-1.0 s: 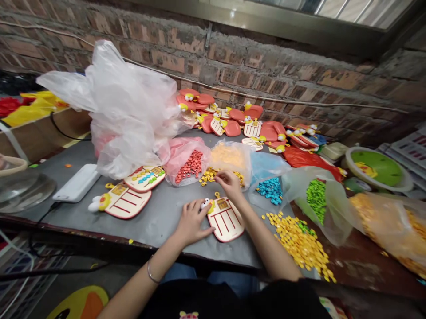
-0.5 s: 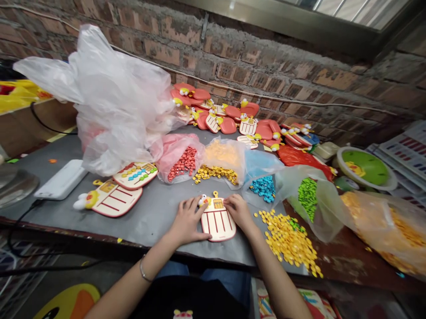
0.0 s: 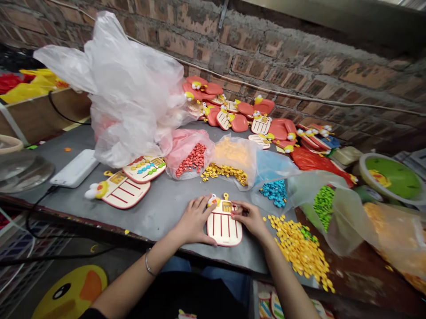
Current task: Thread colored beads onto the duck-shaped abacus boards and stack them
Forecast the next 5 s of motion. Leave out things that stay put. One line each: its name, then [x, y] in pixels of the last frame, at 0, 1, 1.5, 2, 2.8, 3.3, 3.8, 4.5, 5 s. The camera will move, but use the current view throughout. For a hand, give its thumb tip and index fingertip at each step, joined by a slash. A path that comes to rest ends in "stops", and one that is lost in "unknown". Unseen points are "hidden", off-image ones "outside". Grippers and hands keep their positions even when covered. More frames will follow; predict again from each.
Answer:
red bead: [234, 210] [213, 235] stops
red bead: hidden hidden hidden hidden [237, 201] [232, 205] [232, 211] [227, 216] hidden
right hand: [229, 214]/[228, 203] [203, 186]/[201, 185] unknown

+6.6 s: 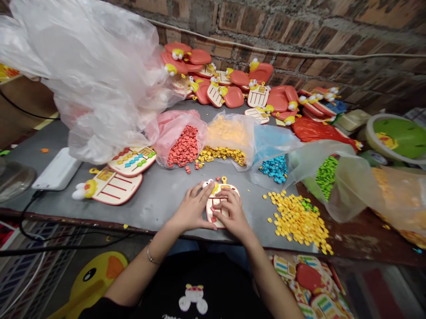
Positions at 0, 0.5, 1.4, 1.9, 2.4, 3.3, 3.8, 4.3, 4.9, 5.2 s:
duck-shaped abacus board: [221, 205] [222, 205] [227, 210] [227, 210] [226, 211] [229, 214] stops
red bead: hidden hidden hidden [233, 190] [218, 198] [218, 212] stops
red bead: hidden hidden hidden hidden hidden hidden [245, 189] [240, 204] [220, 208] hidden
left hand: [217, 230]/[215, 183] [218, 231]/[215, 185] [217, 233]/[220, 190] [218, 228]/[219, 199] [219, 230]/[217, 195] [223, 236]/[219, 202] [221, 234]/[218, 213] [221, 235]/[218, 213] [221, 237]/[220, 205] [223, 236]/[223, 207]
right hand: [213, 211]/[214, 209] [219, 210]/[214, 212] [219, 177]/[216, 175] [237, 191]/[232, 194] [224, 201]/[220, 190] [195, 166]/[193, 169] [246, 191]/[242, 190] [244, 206]/[238, 205] [221, 195]/[216, 193] [202, 166]/[199, 167]

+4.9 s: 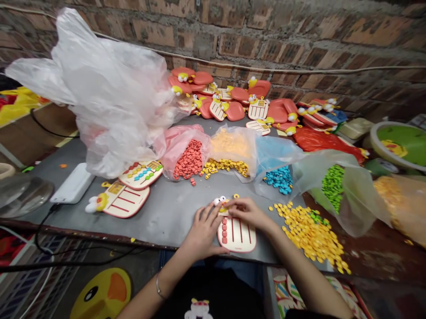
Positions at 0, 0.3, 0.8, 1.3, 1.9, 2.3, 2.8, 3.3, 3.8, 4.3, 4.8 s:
duck-shaped abacus board: [236, 229] [235, 228] [235, 223] stops
yellow bead: hidden hidden [244, 201] [244, 213] [237, 211] [229, 234] stops
yellow bead: hidden hidden hidden hidden hidden hidden [221, 190] [221, 190] [221, 190] [231, 189] [241, 203]
left hand: [227, 251]/[225, 217] [229, 251]/[228, 219] [226, 242]/[227, 216] stops
right hand: [225, 207]/[221, 205] [206, 178]/[203, 179] [247, 201]/[243, 201] [244, 213]/[240, 204] [236, 212]/[239, 210] [239, 221]/[239, 213] [228, 229]/[230, 213] [228, 231]/[228, 221] [232, 214]/[233, 214] [233, 189]/[229, 189] [242, 206]/[237, 204]

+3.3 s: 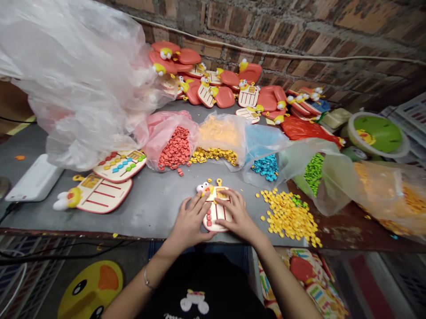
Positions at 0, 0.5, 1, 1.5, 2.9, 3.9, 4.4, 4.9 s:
yellow bead: [209, 180] [209, 180] [220, 179] [230, 192] [214, 211] [217, 217] stops
right hand: [217, 220]/[217, 210] [221, 204]/[222, 204] [222, 179]/[218, 179] [231, 196]/[226, 194] [214, 214]/[210, 207] [213, 170]/[209, 170] [230, 193]/[227, 195] [231, 199]/[226, 200]

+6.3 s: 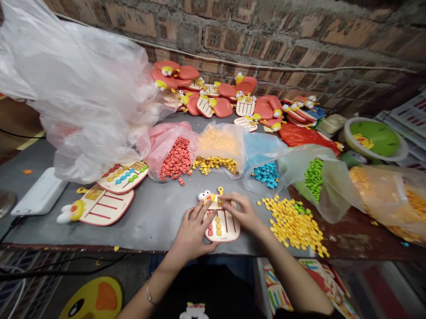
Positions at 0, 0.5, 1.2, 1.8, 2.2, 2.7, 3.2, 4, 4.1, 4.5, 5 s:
yellow bead: hidden hidden [232, 200] [227, 207] [218, 211] [216, 214] [216, 214] hidden hidden hidden hidden
blue bead: hidden hidden hidden hidden hidden hidden hidden [236, 195] [231, 199] [232, 210] [230, 210]
left hand: [217, 240]/[217, 212] [216, 240]/[219, 215] [217, 238]/[220, 216] [214, 238]/[219, 216] [213, 236]/[218, 214] [211, 234]/[218, 212] [213, 236]/[219, 214] [220, 237]/[223, 218] stops
right hand: [222, 201]/[217, 197] [221, 172]/[217, 173] [232, 201]/[232, 206] [231, 209]/[226, 202] [221, 209]/[218, 208] [261, 186]/[257, 181] [263, 182]/[258, 178] [240, 198]/[236, 197] [232, 201]/[228, 202] [232, 211]/[229, 215] [231, 211]/[227, 210]

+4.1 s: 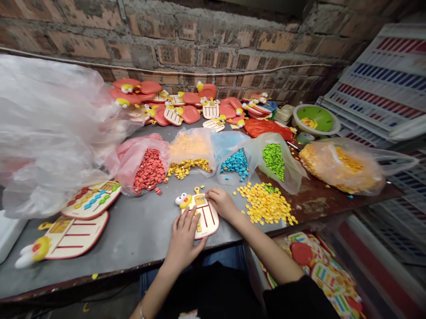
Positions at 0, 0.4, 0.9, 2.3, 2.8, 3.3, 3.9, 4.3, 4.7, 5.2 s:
blue bead: [206, 196] [209, 206] [206, 206] [205, 214] [206, 213] [206, 214] [205, 214] [205, 214] [205, 214] [206, 219]
blue bead: hidden hidden hidden hidden [208, 196] [209, 207] [205, 213] [203, 213] [201, 208] [201, 208]
right hand: [208, 197]/[205, 199] [209, 207]/[206, 211] [208, 206]/[204, 207] [222, 191]/[218, 188] [211, 196]/[210, 199] [208, 207]/[205, 200] [201, 222]/[198, 210] [201, 230]/[200, 206] [205, 224]/[203, 202] [214, 222]/[213, 206]

